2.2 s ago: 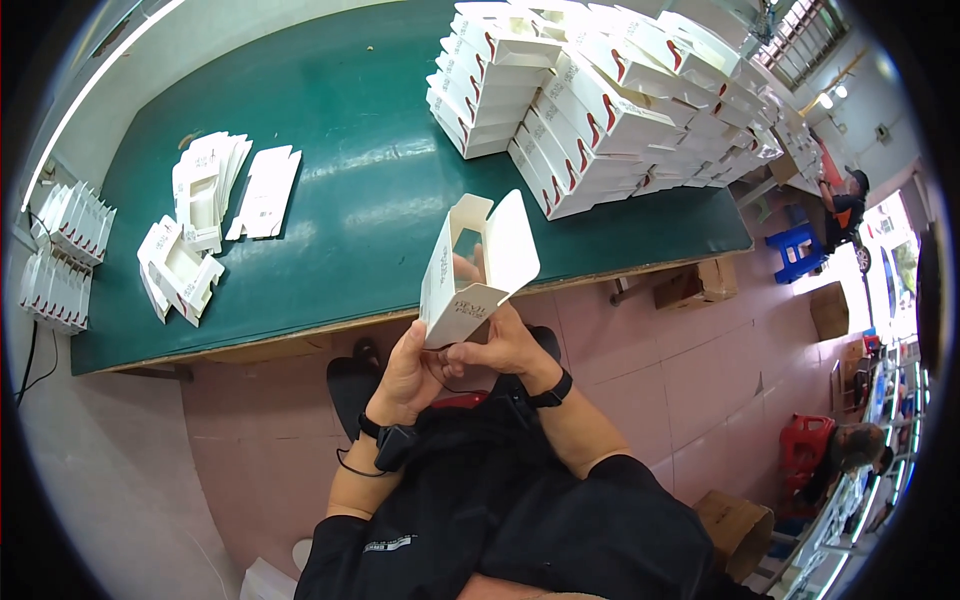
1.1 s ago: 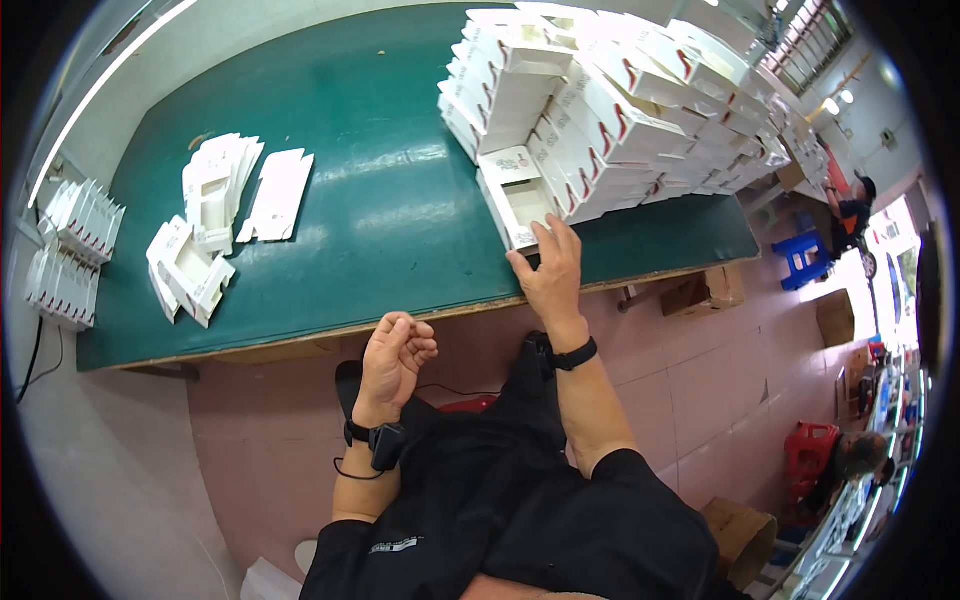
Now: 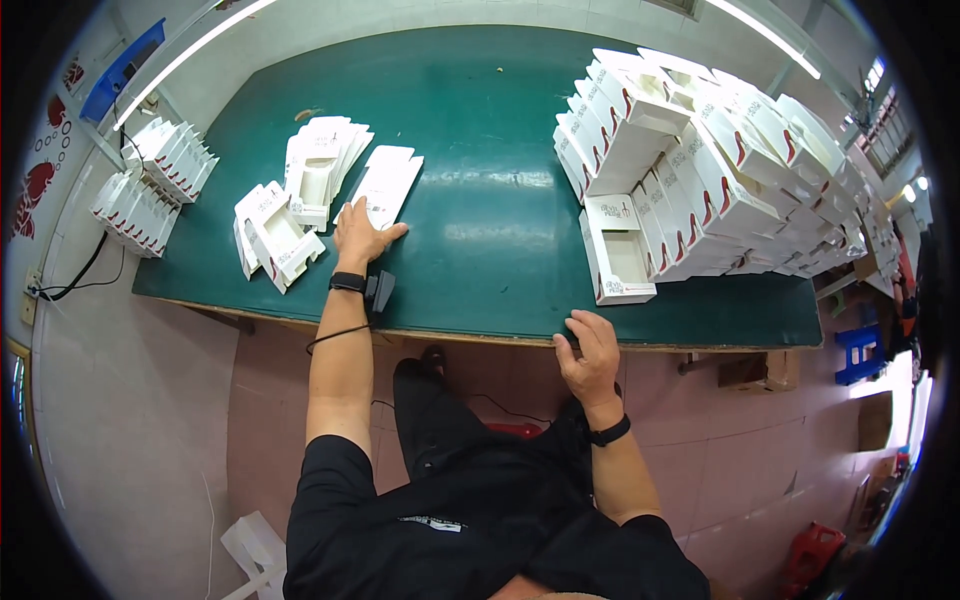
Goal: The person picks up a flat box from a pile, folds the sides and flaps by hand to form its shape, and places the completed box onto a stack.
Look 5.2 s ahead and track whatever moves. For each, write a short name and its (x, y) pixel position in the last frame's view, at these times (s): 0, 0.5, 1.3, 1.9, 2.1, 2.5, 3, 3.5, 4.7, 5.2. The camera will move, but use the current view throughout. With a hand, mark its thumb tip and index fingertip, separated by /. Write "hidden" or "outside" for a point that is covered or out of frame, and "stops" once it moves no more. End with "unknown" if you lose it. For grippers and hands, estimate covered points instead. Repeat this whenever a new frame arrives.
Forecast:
white window carton with red shoe print: (384, 186) (377, 180) (458, 262) (506, 284) (490, 315) (497, 334) (500, 341) (496, 346) (509, 315) (465, 336)
left hand: (400, 227)/(363, 201) (373, 215)/(362, 207) (395, 273)/(391, 264) (432, 313)/(413, 274) (453, 330)/(465, 297) (473, 342)/(477, 312) (491, 354)/(475, 309) (485, 346)/(456, 301) (520, 389)/(479, 314) (477, 383)/(475, 319)
right hand: (562, 337)/(571, 322) (561, 336)/(569, 323) (548, 316)/(560, 291) (559, 312)/(561, 300) (543, 326)/(539, 309) (523, 342)/(555, 291) (511, 357)/(548, 297) (507, 362)/(525, 312) (513, 352)/(537, 312) (483, 404)/(495, 339)

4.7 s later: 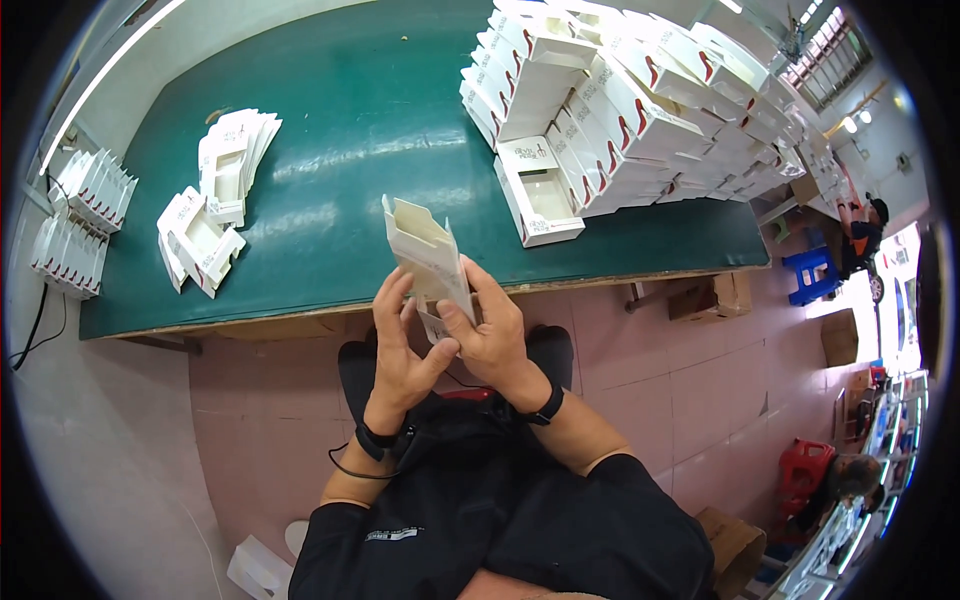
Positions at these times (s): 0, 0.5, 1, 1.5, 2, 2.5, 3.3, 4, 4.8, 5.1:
white window carton with red shoe print: (429, 267) (390, 296) (435, 303) (449, 307) (455, 316) (457, 324) (457, 334) (454, 343) stops
left hand: (457, 343)/(402, 274) (410, 344)/(401, 282) (419, 321)/(387, 270) (425, 328)/(386, 269) (434, 339)/(396, 272) (437, 344)/(411, 289) (436, 352)/(399, 295) (429, 353)/(431, 309) (431, 333)/(429, 298) (432, 326)/(412, 276)
right hand: (443, 306)/(460, 262) (423, 366)/(420, 294) (449, 309)/(460, 263) (465, 300)/(483, 239) (469, 312)/(480, 252) (476, 308)/(487, 268) (482, 304)/(492, 268) (473, 314)/(468, 300) (463, 320)/(459, 280) (461, 320)/(462, 289)

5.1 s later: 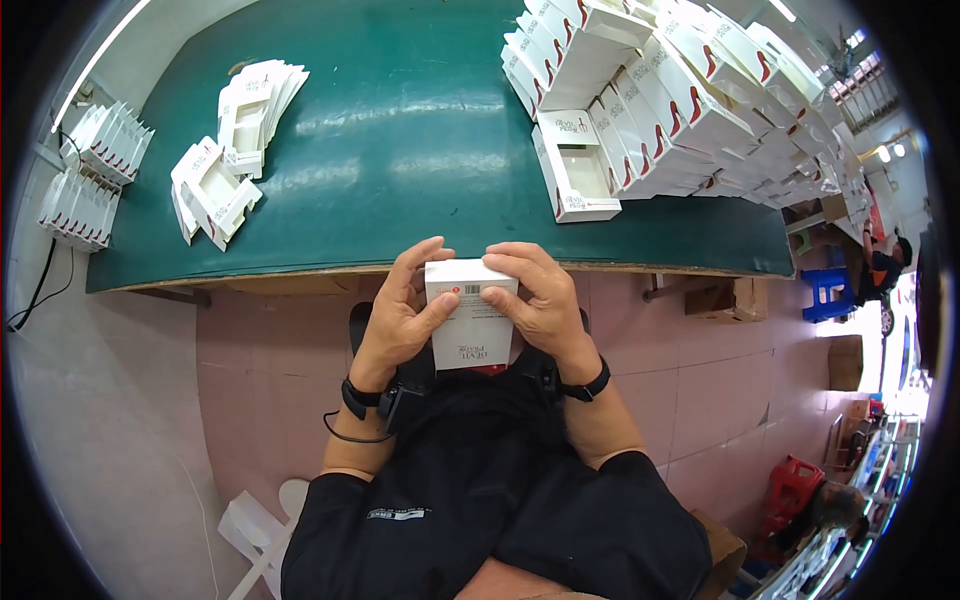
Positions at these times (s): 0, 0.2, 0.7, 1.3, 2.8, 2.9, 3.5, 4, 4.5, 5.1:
white window carton with red shoe print: (471, 315) (474, 311) (476, 315) (475, 315) (519, 258) (527, 243) (589, 172) (587, 162) stops
left hand: (454, 297)/(437, 241) (457, 306)/(448, 261) (461, 312)/(451, 282) (461, 314)/(453, 283) (450, 301)/(434, 252) (442, 291)/(420, 245) (442, 283)/(435, 256) (448, 288)/(438, 259) (446, 286)/(438, 258) (255, 209)/(228, 206)
right hand: (485, 292)/(489, 260) (489, 291)/(493, 264) (486, 296)/(493, 278) (487, 300)/(496, 282) (573, 286)/(587, 234) (580, 283)/(597, 232) (609, 234)/(620, 210) (606, 225)/(618, 194) (613, 221)/(622, 197) (535, 255)/(537, 241)

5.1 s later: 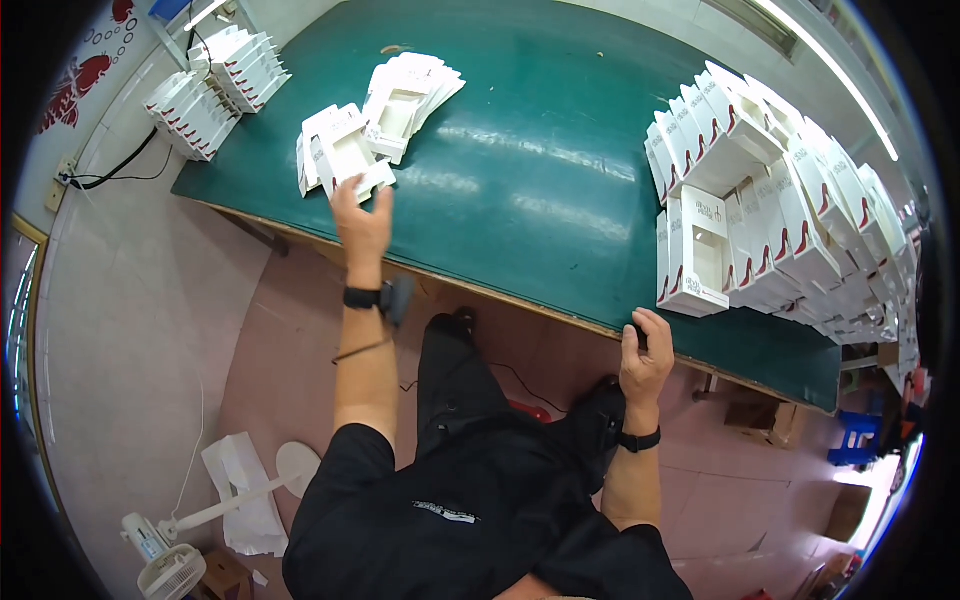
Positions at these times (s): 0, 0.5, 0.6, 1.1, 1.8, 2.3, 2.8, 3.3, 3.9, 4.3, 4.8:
white window carton with red shoe print: (350, 151) (350, 154) (353, 157) (485, 221) (566, 290) (557, 297) (550, 293) (568, 312) (602, 334) (593, 342) (589, 350)
left hand: (386, 191)/(361, 178) (347, 178)/(313, 175) (349, 177)/(318, 175) (445, 256)/(433, 230) (550, 321)/(546, 282) (536, 311)/(546, 305) (524, 299)/(539, 295) (534, 308)/(551, 307) (546, 355)/(525, 263) (550, 357)/(546, 283) (545, 371)/(544, 294)
right hand: (630, 329)/(636, 317) (627, 328)/(633, 316) (628, 329)/(634, 317) (609, 318)/(619, 295) (564, 326)/(611, 280) (567, 323)/(598, 285) (588, 326)/(605, 290) (601, 335)/(586, 314) (584, 365)/(615, 324) (593, 365)/(633, 310) (594, 368)/(635, 323)

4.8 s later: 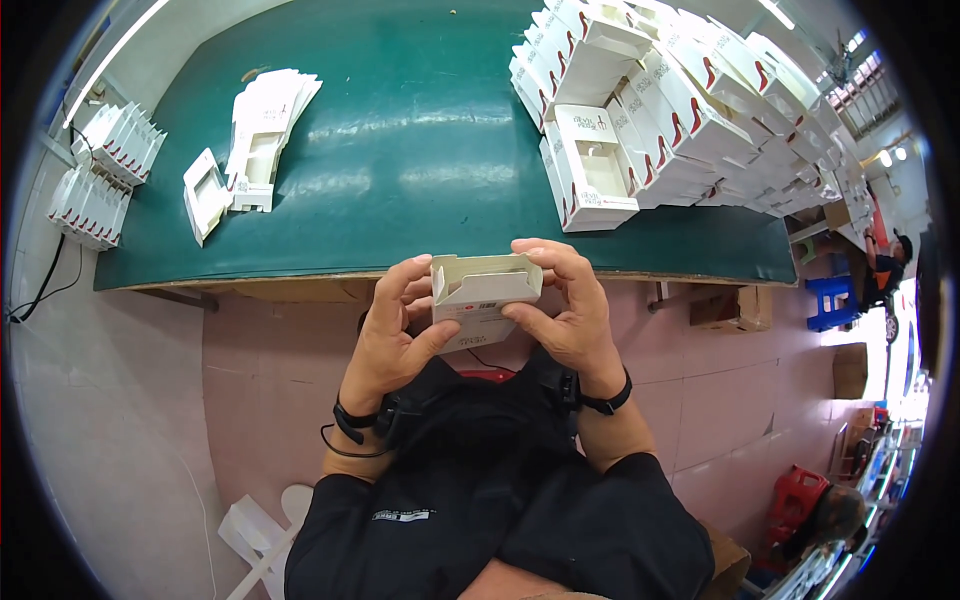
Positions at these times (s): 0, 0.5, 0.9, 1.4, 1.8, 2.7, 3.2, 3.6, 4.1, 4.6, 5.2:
white window carton with red shoe print: (485, 297) (488, 304) (481, 313) (480, 320) (479, 321) (489, 328) (480, 320) stops
left hand: (456, 332)/(425, 256) (461, 340)/(438, 277) (463, 332)/(427, 270) (466, 335)/(424, 278) (464, 334)/(430, 268) (471, 331)/(476, 292) (465, 315)/(457, 263) (470, 325)/(464, 280) (471, 327)/(465, 297) (472, 326)/(465, 292) (470, 322)/(459, 272)
right hand: (504, 313)/(528, 254) (510, 315)/(539, 265) (517, 309)/(549, 260) (516, 312)/(544, 261) (517, 308)/(537, 257) (506, 314)/(506, 285) (494, 317)/(498, 276) (498, 316)/(507, 286) (498, 317)/(509, 292) (501, 313)/(511, 288) (507, 308)/(517, 272)

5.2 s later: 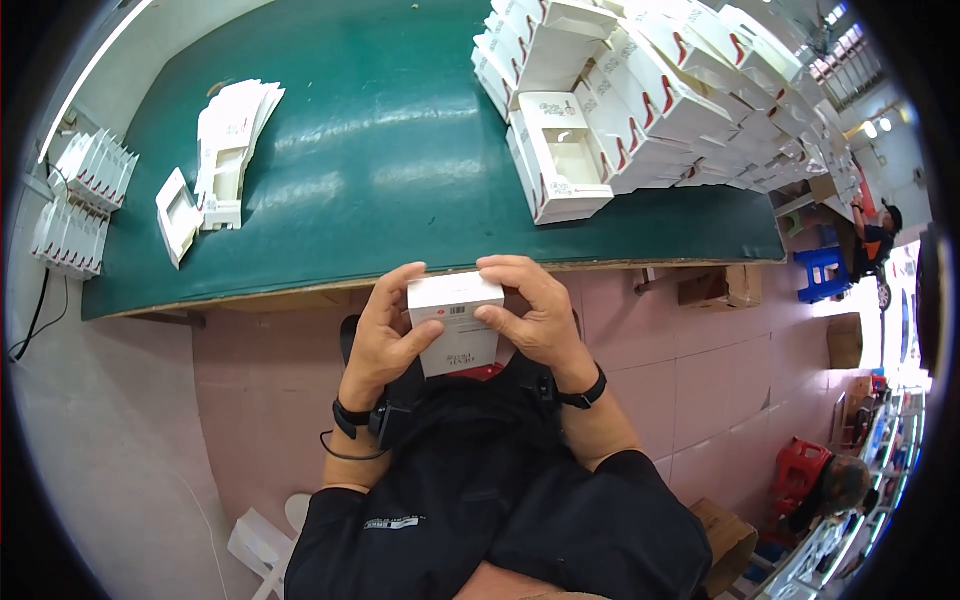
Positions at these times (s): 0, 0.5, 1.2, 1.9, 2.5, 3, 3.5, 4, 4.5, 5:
white window carton with red shoe print: (456, 321) (473, 306) (579, 144) (578, 142) (577, 134) stops
white window carton with red shoe print: (223, 169) (223, 169) (223, 169) (223, 169) (223, 169) (223, 169) (227, 167) (213, 169) (280, 187) (425, 246)
left hand: (443, 327)/(428, 275) (440, 339)/(422, 282) (406, 282)/(394, 262) (409, 284)/(398, 265) (413, 283)/(399, 264) (275, 211)/(251, 196) (255, 202)/(218, 187) (213, 214)/(204, 202) (274, 258)/(270, 238) (400, 290)/(388, 247)
right hand: (480, 309)/(488, 271) (522, 315)/(514, 262) (606, 212)/(621, 188) (605, 207)/(615, 177) (609, 193)/(623, 168) (520, 253)/(522, 231) unknown

